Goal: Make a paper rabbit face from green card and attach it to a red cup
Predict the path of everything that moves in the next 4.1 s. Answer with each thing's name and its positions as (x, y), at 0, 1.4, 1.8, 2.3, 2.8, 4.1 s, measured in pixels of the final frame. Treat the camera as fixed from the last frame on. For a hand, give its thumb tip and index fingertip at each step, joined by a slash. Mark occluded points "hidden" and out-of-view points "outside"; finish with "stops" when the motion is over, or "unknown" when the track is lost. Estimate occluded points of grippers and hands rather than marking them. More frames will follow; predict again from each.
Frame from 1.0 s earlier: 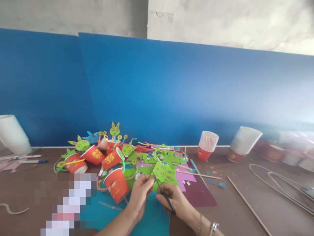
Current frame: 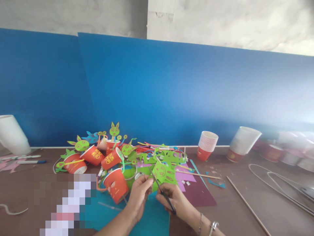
black-handled scissors: (162, 191) (167, 183) (168, 181) (167, 183) (166, 187) (163, 191)
small round green card cutout: (152, 178) (159, 184) (159, 182) (160, 184) (160, 185) (154, 181)
left hand: (154, 179)/(151, 186) (164, 189)/(158, 192) (159, 185)/(156, 188) (162, 188)/(159, 185) (159, 187)/(157, 188) (157, 183)/(152, 189)
right hand: (155, 196)/(159, 199) (158, 187)/(163, 187) (161, 183)/(164, 185) (159, 187)/(162, 189) (156, 190)/(161, 193) (155, 197)/(159, 196)

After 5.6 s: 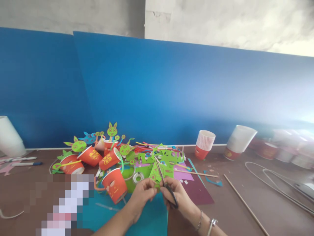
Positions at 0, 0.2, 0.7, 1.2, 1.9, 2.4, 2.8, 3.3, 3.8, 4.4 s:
black-handled scissors: (165, 184) (165, 185) (160, 190) stops
small round green card cutout: (158, 186) (158, 185) (152, 180) stops
left hand: (159, 190)/(152, 192) (160, 187)/(154, 190) (153, 180)/(149, 187) (154, 181)/(149, 187) (154, 181)/(149, 186) (153, 180)/(148, 187) (153, 180)/(148, 186) (153, 180)/(148, 185) stops
right hand: (156, 189)/(160, 189) (156, 188)/(160, 188) (152, 196)/(156, 195) (152, 197)/(156, 197) (152, 196)/(157, 198) (153, 196)/(157, 198) (153, 195)/(157, 199) (154, 195)/(158, 199) (155, 196)/(159, 198) (157, 197)/(161, 200)

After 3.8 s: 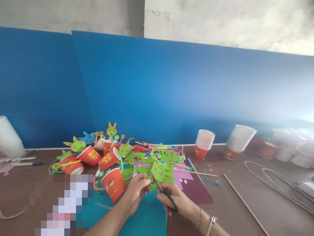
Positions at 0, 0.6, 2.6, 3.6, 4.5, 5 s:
black-handled scissors: (161, 190) (162, 190) (164, 183) (165, 180) stops
green card with rabbit face drawing: (161, 172) (162, 173) (148, 149) (165, 159) (167, 160) (168, 162)
small round green card cutout: (151, 180) (150, 181) (157, 193) stops
left hand: (153, 180)/(147, 184) (152, 181)/(147, 183) (146, 158)/(143, 163) (157, 166)/(152, 169) (158, 167)/(156, 174) (158, 167)/(154, 174)
right hand: (155, 195)/(159, 198) (156, 197)/(160, 199) (158, 188)/(161, 189) (158, 184)/(162, 187) stops

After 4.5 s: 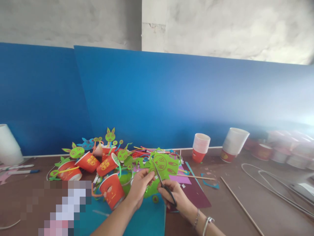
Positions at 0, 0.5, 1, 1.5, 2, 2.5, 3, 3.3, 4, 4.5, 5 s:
green card with rabbit face drawing: (164, 165) (165, 166) (166, 167) (166, 169) (166, 170) (163, 178) (157, 184) hidden hidden hidden hidden
small green card piece with drawn circle: (154, 174) (154, 174) (154, 173) (153, 172) (152, 171) (152, 171) (149, 170) (157, 179) (157, 175) stops
left hand: (156, 171)/(154, 179) (155, 172)/(152, 179) (157, 173)/(153, 180) (157, 173)/(153, 179) (157, 173)/(153, 178) (154, 172)/(149, 177) (148, 166)/(146, 171) (162, 185)/(155, 185) (156, 174)/(154, 179) stops
right hand: (156, 188)/(159, 193) (156, 189)/(160, 193) (156, 189)/(159, 192) (157, 190)/(161, 192) (158, 189)/(164, 190) (158, 192)/(161, 196) (170, 187)/(161, 196) (160, 183)/(162, 182) (157, 186)/(159, 186) (156, 187)/(159, 191) (155, 188)/(160, 191)

